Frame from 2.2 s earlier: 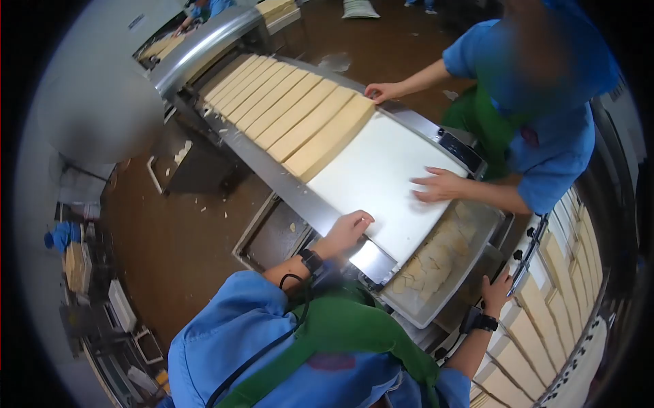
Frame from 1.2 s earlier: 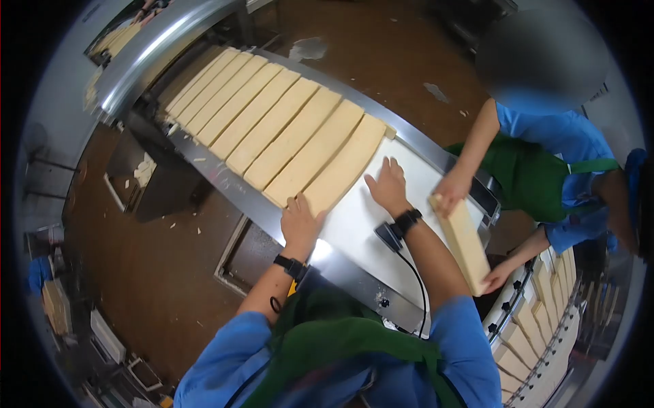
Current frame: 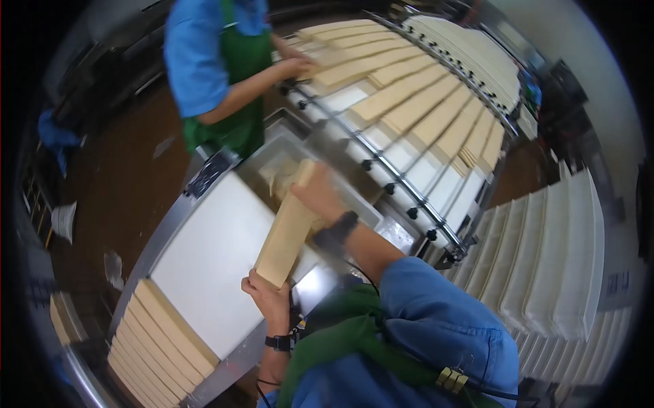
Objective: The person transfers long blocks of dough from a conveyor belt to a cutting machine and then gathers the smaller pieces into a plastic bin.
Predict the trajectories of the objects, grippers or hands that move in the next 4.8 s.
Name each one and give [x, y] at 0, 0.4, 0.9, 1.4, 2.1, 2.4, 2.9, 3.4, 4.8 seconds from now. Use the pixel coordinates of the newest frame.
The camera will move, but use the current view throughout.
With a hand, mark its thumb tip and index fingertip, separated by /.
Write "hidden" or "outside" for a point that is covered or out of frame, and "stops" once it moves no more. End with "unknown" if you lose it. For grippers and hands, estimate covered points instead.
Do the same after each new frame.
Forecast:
long dough block: [286, 226] [446, 207] [482, 191] [477, 193] [487, 183] stops
small dough piece: hidden hidden [465, 222] [443, 200] hidden hidden hidden hidden hidden
left hand: [282, 280]/[254, 268] [412, 241]/[422, 226] [462, 228]/[466, 225] [433, 201]/[440, 191] [344, 260]/[343, 258] [342, 257]/[339, 258] [346, 256]/[345, 257] [348, 256]/[349, 256] [345, 259]/[343, 258]
right hand: [293, 187]/[317, 163] [467, 178]/[472, 180] [480, 168]/[489, 166] [473, 166]/[484, 165] [387, 187]/[387, 179] stops

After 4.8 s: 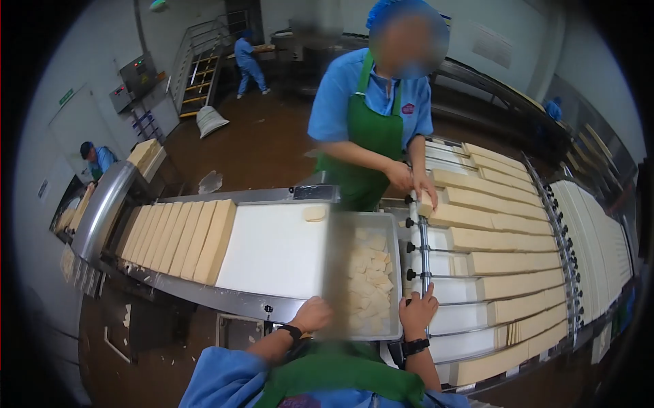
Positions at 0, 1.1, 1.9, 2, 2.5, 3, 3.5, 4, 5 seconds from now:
left hand: [328, 317]/[328, 317] [325, 316]/[327, 316] [335, 306]/[340, 297] [332, 273]/[337, 247] [194, 110]/[175, 75] [258, 241]/[261, 236] [334, 333]/[343, 323] [283, 302]/[285, 298] [220, 276]/[207, 269]
right hand: [404, 300]/[414, 297] [404, 299]/[414, 298] [410, 295]/[419, 287] [448, 273]/[468, 252] [624, 240]/[628, 225] [464, 286]/[465, 284] [402, 303]/[411, 300] [402, 300]/[413, 298] [232, 236]/[237, 220]

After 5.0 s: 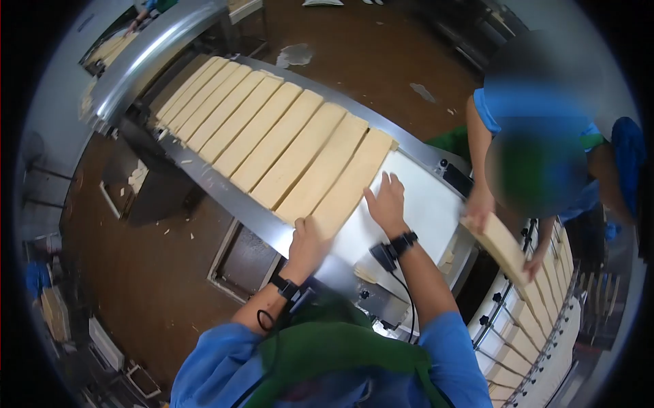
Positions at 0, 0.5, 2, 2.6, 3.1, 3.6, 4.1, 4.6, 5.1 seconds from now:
long dough block: [353, 184] [363, 187] [478, 392] [481, 392] [491, 393] stops
long dough block: [297, 155] [297, 155] [297, 155] [297, 155] [297, 155] [297, 155] [341, 180] [336, 191] [389, 227]
left hand: [330, 241]/[310, 219] [337, 244]/[320, 221] [460, 393]/[473, 390] [468, 383]/[479, 385] [467, 330]/[479, 317] [376, 261]/[368, 247] [327, 230]/[305, 210] [329, 235]/[308, 213] [366, 260]/[362, 228]
right hand: [367, 190]/[384, 173] [378, 152]/[397, 146] [493, 386]/[487, 390] [491, 388]/[492, 394] [532, 382]/[530, 381] [469, 325]/[469, 324] [396, 222]/[403, 210] [353, 137]/[369, 130] [432, 203]/[457, 208]

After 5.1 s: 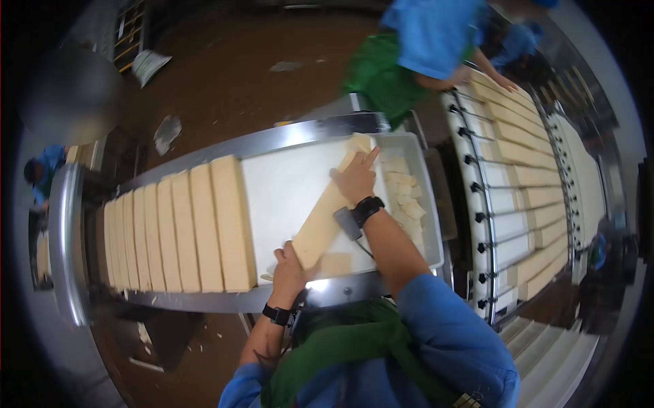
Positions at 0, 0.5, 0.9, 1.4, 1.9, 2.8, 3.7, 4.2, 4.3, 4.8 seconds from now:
long dough block: [326, 216] [496, 233] [526, 255] [534, 250] [524, 251] hidden hidden hidden [515, 242] [515, 242]
long dough block: [207, 230] hidden hidden hidden hidden [242, 218] [275, 226] [365, 204] [402, 208] [487, 224]
left hand: [320, 268]/[297, 245] [449, 247]/[455, 217] [500, 276]/[512, 258] [508, 262]/[516, 252] [476, 238]/[481, 224] [258, 271]/[230, 275] [271, 266]/[238, 263] [349, 244]/[330, 217] [384, 243]/[376, 213] [502, 246]/[511, 224]
right hand: [334, 172]/[362, 155] [516, 222]/[524, 230] [535, 237]/[531, 242] [534, 236]/[540, 236] [521, 235]/[531, 229] [340, 216]/[331, 209] [265, 176]/[281, 150] [406, 176]/[432, 171] [452, 186]/[473, 186] [526, 218]/[529, 223]

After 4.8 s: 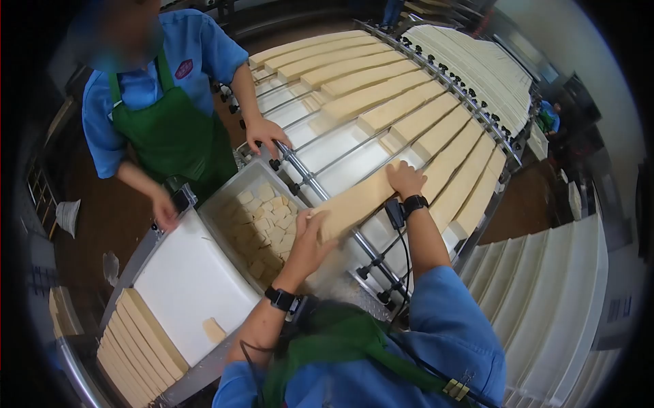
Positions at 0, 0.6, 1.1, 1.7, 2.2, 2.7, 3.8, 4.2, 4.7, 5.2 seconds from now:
long dough block: [355, 202] [381, 184] [404, 166] stops
long dough block: [148, 343] [148, 343] [148, 343] [156, 329] [158, 326] [164, 331] [327, 184] [348, 167] [365, 158] [377, 151]
small dough piece: hidden hidden hidden hidden hidden hidden [286, 214] [310, 187] [330, 177] [283, 220]
left hand: [335, 243]/[327, 213] [313, 229]/[310, 207] [229, 313]/[227, 310] [171, 366]/[165, 380] [174, 366]/[161, 373] [177, 362]/[161, 367] [301, 224]/[281, 190] [322, 199]/[312, 170] [334, 186]/[328, 161] [275, 234]/[268, 214]
right hand: [390, 168]/[403, 167] [391, 162]/[413, 155] [331, 205]/[331, 193] [180, 332]/[178, 333] [141, 317]/[131, 300] [130, 315]/[125, 295] [367, 146]/[375, 150] [383, 131]/[390, 138] [390, 132]/[402, 130] [331, 163]/[349, 144]

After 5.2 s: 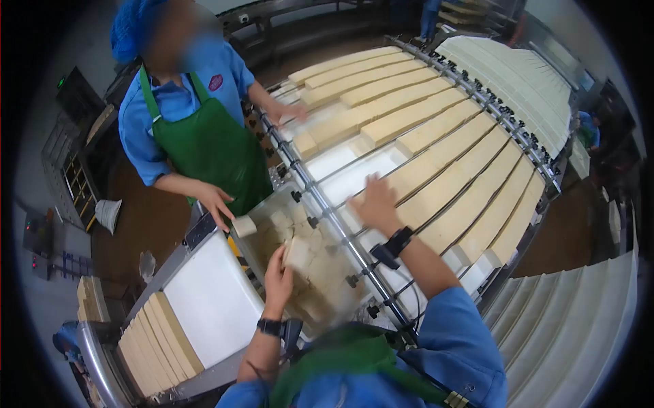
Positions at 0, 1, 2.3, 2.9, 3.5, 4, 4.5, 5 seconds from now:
long dough block: [169, 341] [169, 341] [188, 320] [197, 321] [229, 308] [279, 252] [332, 185] [356, 179]
left hand: [289, 266]/[284, 246] [278, 343]/[280, 339] [195, 366]/[182, 373] [196, 361]/[182, 368] [215, 355]/[199, 350] [244, 309]/[216, 291] [299, 215]/[290, 192] [332, 193]/[323, 174]
right hand: [351, 198]/[371, 176] [311, 250]/[315, 247] [231, 288]/[229, 286] [157, 317]/[152, 300] [186, 282]/[191, 258] [277, 226]/[305, 209] [372, 158]/[389, 158] [359, 174]/[360, 163]

